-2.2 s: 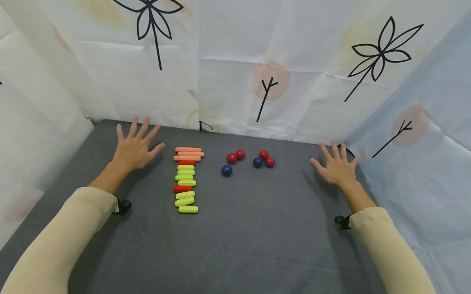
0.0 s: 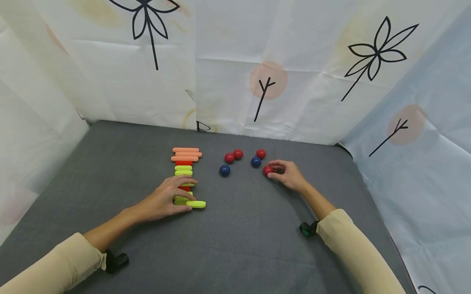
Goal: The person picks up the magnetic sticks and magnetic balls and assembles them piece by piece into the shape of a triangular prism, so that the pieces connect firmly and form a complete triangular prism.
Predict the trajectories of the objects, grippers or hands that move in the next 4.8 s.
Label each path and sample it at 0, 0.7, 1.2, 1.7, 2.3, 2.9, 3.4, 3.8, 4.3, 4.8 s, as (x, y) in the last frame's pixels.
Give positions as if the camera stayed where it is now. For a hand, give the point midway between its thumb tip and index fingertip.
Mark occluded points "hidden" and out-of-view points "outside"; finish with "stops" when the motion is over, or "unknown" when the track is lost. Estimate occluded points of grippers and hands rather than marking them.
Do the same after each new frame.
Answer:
short yellow magnetic stick: (196, 204) (231, 189) (241, 190) (240, 189) (240, 189) (240, 187) (243, 187) (246, 186) stops
red magnetic ball: (268, 171) (258, 189) (254, 191) (255, 191) (254, 191) (254, 191) (255, 194) stops
blue magnetic ball: (224, 170) (224, 170) (224, 170) (225, 170) (224, 174) (227, 184) (231, 181) (237, 177) stops
short yellow magnetic stick: (180, 202) (180, 202) (180, 202) (180, 202) (180, 202) (180, 202) (180, 202) (180, 202) (184, 203) (196, 202)
left hand: (191, 207) (228, 190) (238, 192) (227, 173) (224, 172) (228, 181) (220, 181) (190, 195) (178, 208) (191, 205)
right hand: (268, 171) (256, 189) (253, 191) (253, 190) (252, 191) (251, 191) (253, 194) (254, 197) stops

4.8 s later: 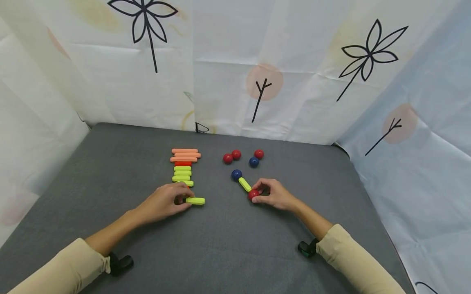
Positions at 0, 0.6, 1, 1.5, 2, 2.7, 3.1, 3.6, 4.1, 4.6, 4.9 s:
short yellow magnetic stick: (195, 201) (236, 195) stops
short yellow magnetic stick: (185, 195) (185, 195) (185, 195) (188, 195) (190, 195) (191, 194) (197, 192) (222, 182) (232, 181) stops
left hand: (190, 205) (233, 198) (236, 197) (223, 184) (191, 191) (187, 198) (195, 192) (220, 183) (230, 180) (225, 157) (228, 153)

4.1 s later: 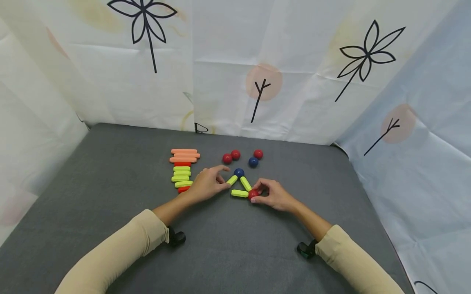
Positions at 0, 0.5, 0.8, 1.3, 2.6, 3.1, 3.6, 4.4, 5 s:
red magnetic ball: (227, 158) (227, 158) (228, 158) (218, 175) (224, 194) (223, 195) (224, 194) (229, 196) (228, 196)
left hand: (229, 180) (224, 157) (227, 153) (219, 171) (226, 190) (224, 184) (224, 183) (230, 186) (190, 183)
right hand: (252, 197) (252, 197) (251, 197) (251, 198) (249, 198) (238, 173) (237, 174) (244, 174) (252, 191)

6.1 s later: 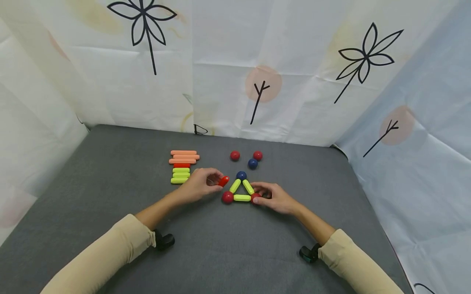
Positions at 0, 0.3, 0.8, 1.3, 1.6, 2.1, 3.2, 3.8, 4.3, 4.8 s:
short red magnetic stick: (223, 181) (238, 167) (243, 169) stops
short yellow magnetic stick: (186, 184) (186, 184) (186, 184) (186, 184) (186, 184) (192, 184) (226, 191) stops
blue magnetic ball: (252, 164) (252, 164) (252, 164) (252, 164) (252, 164) (252, 164) (252, 164) (252, 162) (251, 163) (243, 161)
left hand: (222, 185) (238, 172) (242, 172) (227, 170) (199, 174) (194, 182) (227, 196) stops
right hand: (252, 193) (251, 193) (252, 193) (251, 193) (251, 193) (252, 193) (251, 192) (251, 164) (250, 163) (244, 162)

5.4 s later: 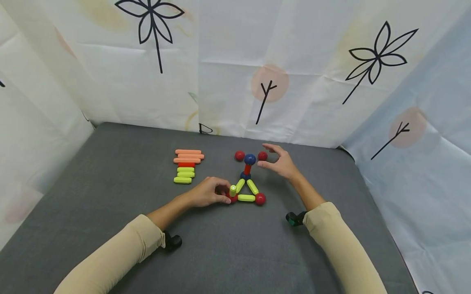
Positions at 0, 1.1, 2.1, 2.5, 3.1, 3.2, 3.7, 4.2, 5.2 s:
red magnetic ball: (263, 156) (256, 154) (237, 186) stops
long peach magnetic stick: (187, 160) (187, 160) (187, 160) (187, 160) (187, 160) (189, 161) (187, 161) (191, 150) (237, 169)
left hand: (231, 199) (232, 199) (231, 199) (231, 198) (191, 158) (184, 156) (179, 161) (182, 155) (234, 181)
right hand: (260, 154) (254, 155) (247, 186) (259, 196) stops

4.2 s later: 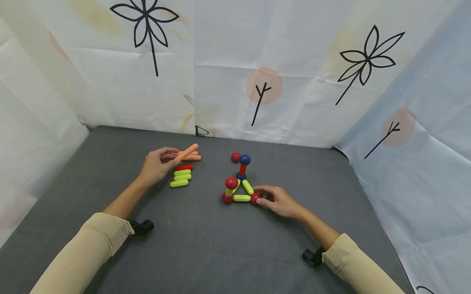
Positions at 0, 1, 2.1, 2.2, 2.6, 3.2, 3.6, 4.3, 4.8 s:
long peach magnetic stick: (187, 152) (234, 170) (240, 172) (240, 172) (237, 174) stops
short yellow magnetic stick: (179, 183) (179, 183) (179, 183) (179, 183) (179, 183) (179, 183) (179, 183) (179, 183) (197, 174)
left hand: (178, 157) (230, 182) (241, 173) (241, 173) (237, 175) (228, 172) (188, 173) (179, 184) (196, 169)

